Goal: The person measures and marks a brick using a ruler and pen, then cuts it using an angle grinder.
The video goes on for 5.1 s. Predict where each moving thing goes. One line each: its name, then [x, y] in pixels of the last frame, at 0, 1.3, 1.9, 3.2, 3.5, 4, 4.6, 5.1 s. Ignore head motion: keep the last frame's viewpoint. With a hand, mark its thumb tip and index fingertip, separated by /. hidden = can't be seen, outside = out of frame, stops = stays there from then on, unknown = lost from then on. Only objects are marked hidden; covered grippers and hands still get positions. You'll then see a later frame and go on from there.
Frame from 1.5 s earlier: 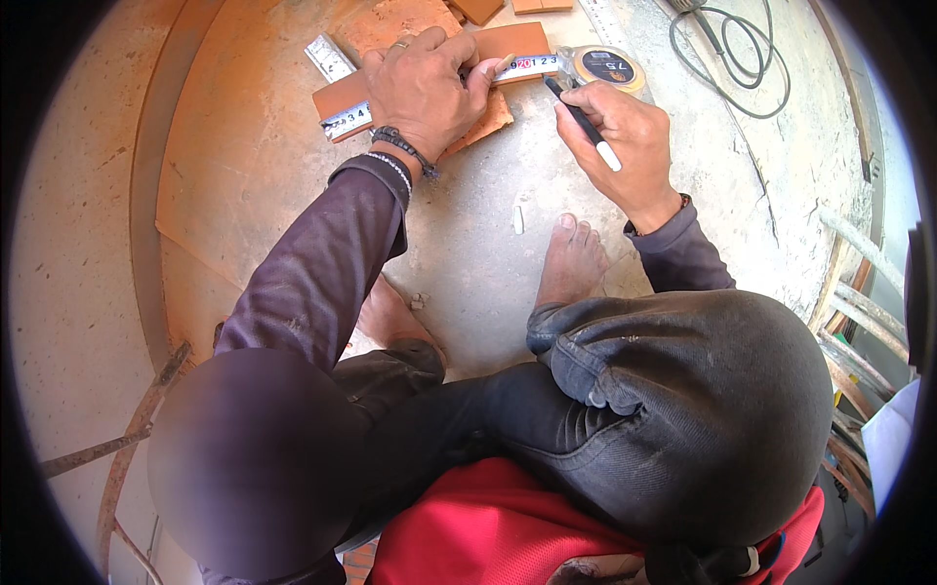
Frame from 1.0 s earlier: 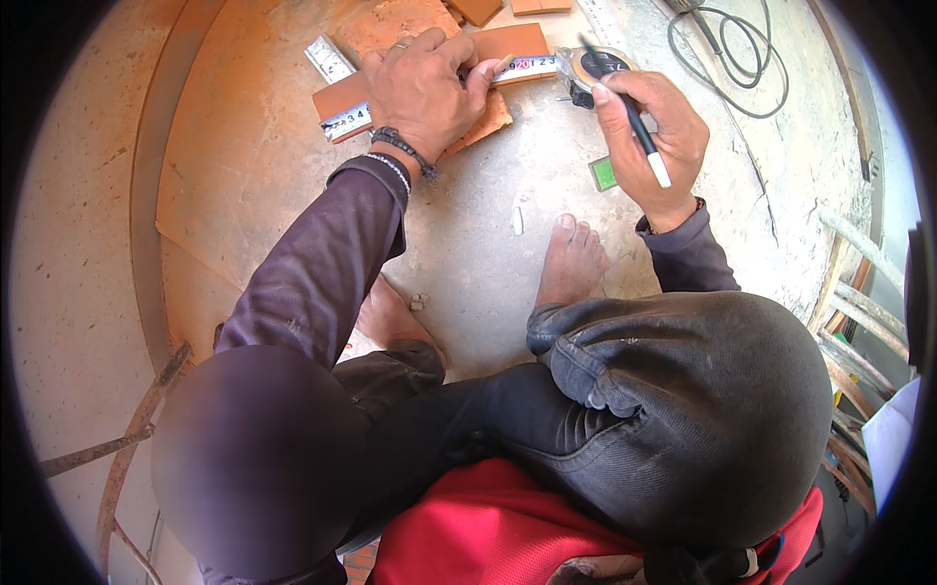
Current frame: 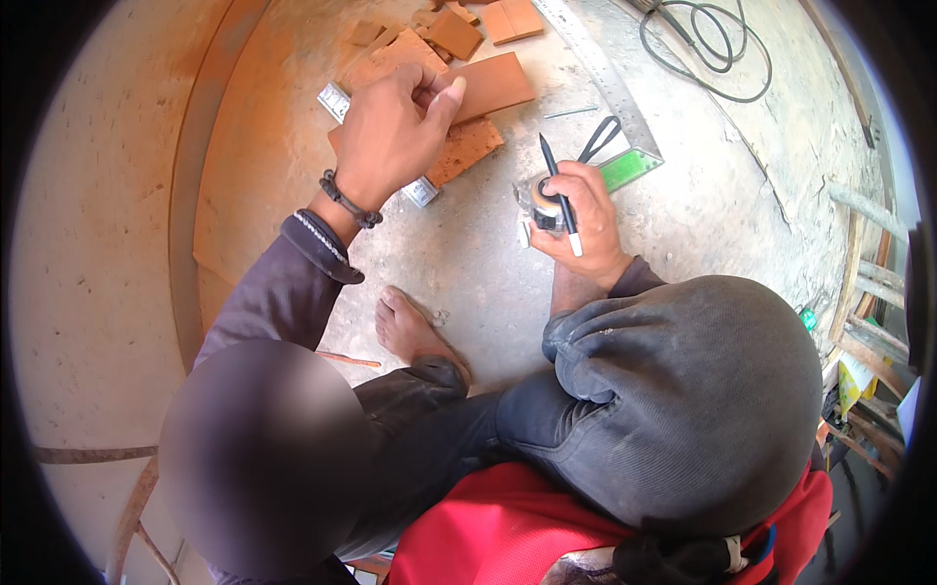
black marker pen with white end: [561, 195] [673, 157] [526, 118] [548, 109] stops
round tape measure: [545, 203] [456, 264] stops
try square with green handle: [622, 105] [630, 108] [467, 71] [467, 48] stops
left hand: [464, 89]/[435, 94] [431, 143]/[412, 94] [471, 184]/[433, 85] [476, 155]/[481, 73] [480, 152]/[488, 74] [480, 152]/[482, 76] stops
right hand: [537, 225]/[548, 186] [640, 159]/[666, 147] [491, 132]/[518, 109] [500, 109]/[527, 101] stops

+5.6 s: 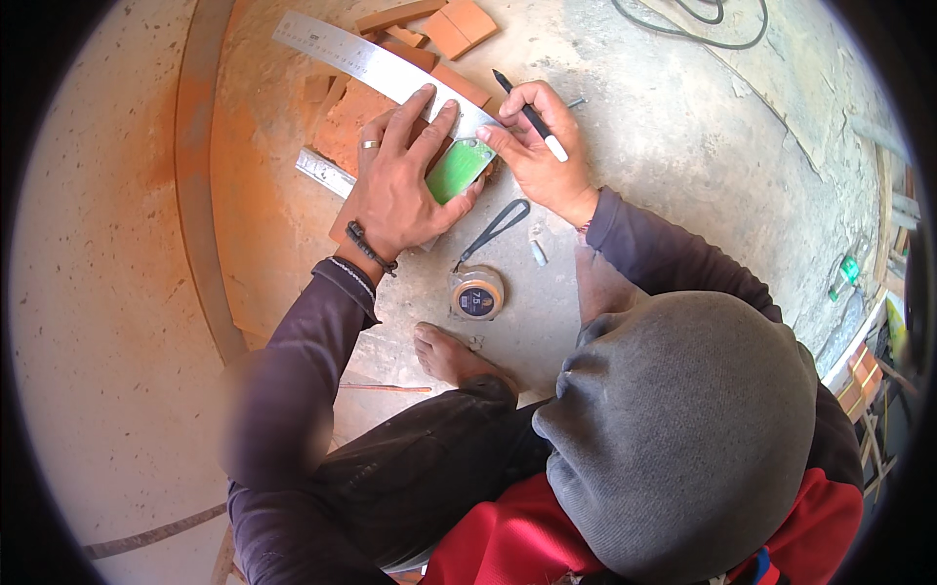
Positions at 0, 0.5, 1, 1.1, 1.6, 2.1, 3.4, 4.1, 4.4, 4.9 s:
black marker pen with white end: [531, 116] [572, 112] [506, 87] [505, 85] [498, 81] [517, 87] [539, 238] [481, 210] [518, 262] [507, 268]
try square with green handle: [407, 80] [407, 81] [406, 81] [404, 83] [403, 83] [402, 82] [294, 247] [287, 263] stops
long flat terracotta brick tile: [426, 148] [425, 148] [423, 148] [423, 150] [423, 150] [421, 150] [395, 168] stops
white pen cap: [537, 252] [537, 252] [537, 252] [537, 252] [537, 252] [537, 252] hidden [466, 231] [437, 219] [459, 237]
left hand: [472, 185]/[452, 106] [470, 182]/[456, 109] [472, 183]/[450, 107] [471, 184]/[448, 106] [470, 182]/[452, 106] [470, 183]/[454, 106] [342, 290]/[317, 279] [440, 237]/[464, 255] [405, 228]/[429, 247] [431, 244]/[448, 262]
right hand: [478, 130]/[503, 112] [534, 92]/[533, 99] [473, 87]/[478, 77] [470, 87]/[475, 75] [463, 84]/[469, 73] [485, 90]/[494, 87] [538, 256]/[531, 243] [468, 241]/[473, 201] [539, 201]/[540, 246] [506, 220]/[516, 258]

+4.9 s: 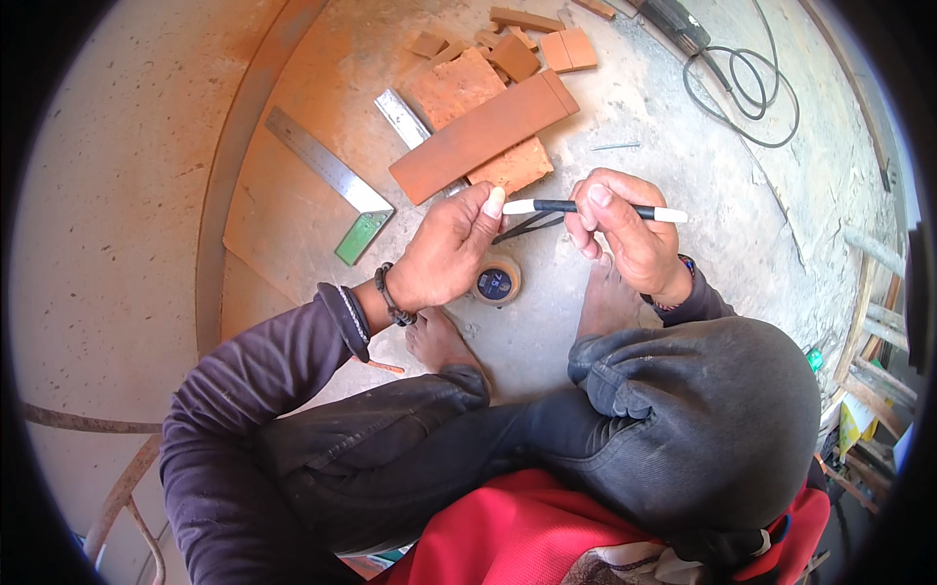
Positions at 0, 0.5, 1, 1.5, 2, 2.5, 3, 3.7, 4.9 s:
black marker pen with white end: [603, 209] [592, 213] [345, 129] [346, 125] [339, 132] stops
white pen cap: [518, 208] [512, 215] [379, 100] [368, 109] stops
red and black angle grinder: [662, 12] [662, 12] outside outside outside [732, 52] [680, 50] [729, 35] [719, 132]
left hand: [502, 199]/[501, 226] [497, 202]/[503, 226] [309, 155]/[312, 168] [334, 134]/[329, 131] [774, 141]/[730, 81] [743, 208]/[730, 147] [680, 141]/[632, 81] [730, 152]/[668, 42] [740, 227]/[684, 124]
right hand: [596, 186]/[583, 226] [572, 191]/[572, 234] [650, 21]/outside [628, 6]/[637, 3] outside [739, 60]/[705, 25] [687, 32]/outside unknown

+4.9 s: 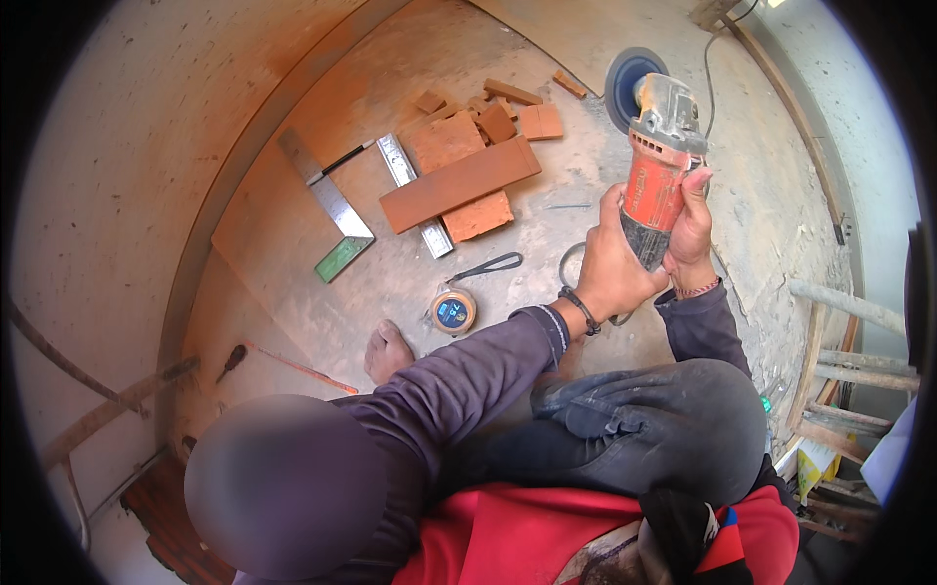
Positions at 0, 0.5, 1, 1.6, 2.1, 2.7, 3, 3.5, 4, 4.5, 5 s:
long flat terracotta brick tile: [460, 183] [460, 183] [460, 183] [460, 183] [468, 175] [437, 163] stops
red and black angle grinder: [654, 190] [612, 174] [591, 186] [621, 173] [581, 168] [479, 161] stops
square brown tile offcut: [496, 123] [496, 123] [496, 123] [502, 123] [501, 97] stops
left hand: [667, 266]/[623, 183] [625, 248]/[588, 160] [616, 174]/[606, 178] [504, 113]/[473, 112] [466, 209]/[436, 165] [444, 179]/[414, 138] [444, 175]/[415, 135] stops
right hand: [706, 165]/[644, 148] [596, 203]/[594, 168] [591, 215]/[568, 189] [608, 200]/[604, 174] [566, 195]/[561, 170] [472, 195]/[481, 185] stops

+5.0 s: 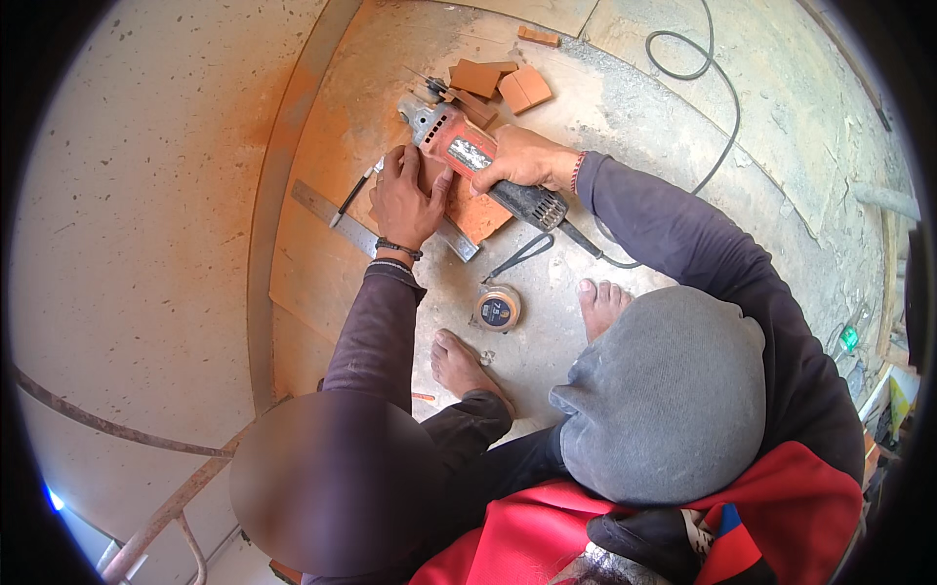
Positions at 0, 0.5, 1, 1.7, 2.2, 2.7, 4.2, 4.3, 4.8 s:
red and black angle grinder: [470, 152] [469, 152] [469, 152] [472, 156] [482, 163] [491, 170] [490, 171] [481, 164] [469, 153]
right hand: [474, 194]/[491, 183] [474, 193]/[488, 181] [475, 191]/[486, 180] [482, 197]/[495, 183] [489, 201]/[505, 191] [499, 209]/[509, 197] [499, 211]/[515, 200] [490, 203]/[508, 193] [474, 192]/[489, 186]

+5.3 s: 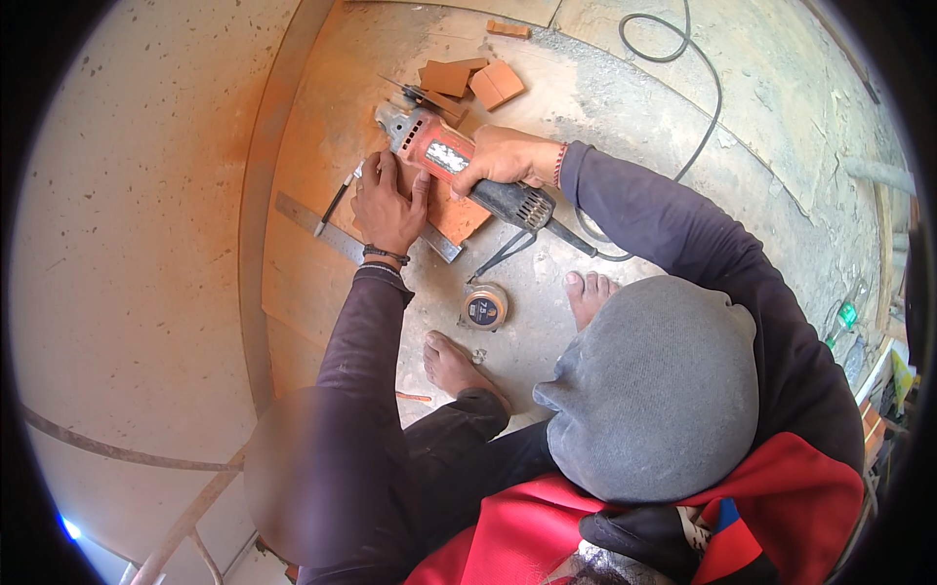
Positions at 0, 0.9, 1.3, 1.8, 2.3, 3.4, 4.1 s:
red and black angle grinder: [448, 156] [446, 154] [454, 163] [449, 156] [461, 168] [465, 169] [471, 175]
right hand: [454, 198]/[468, 191] [453, 194]/[463, 187] [463, 203]/[477, 194] [456, 198]/[468, 190] [467, 207]/[484, 201] [475, 211]/[488, 202] [484, 217]/[495, 201]

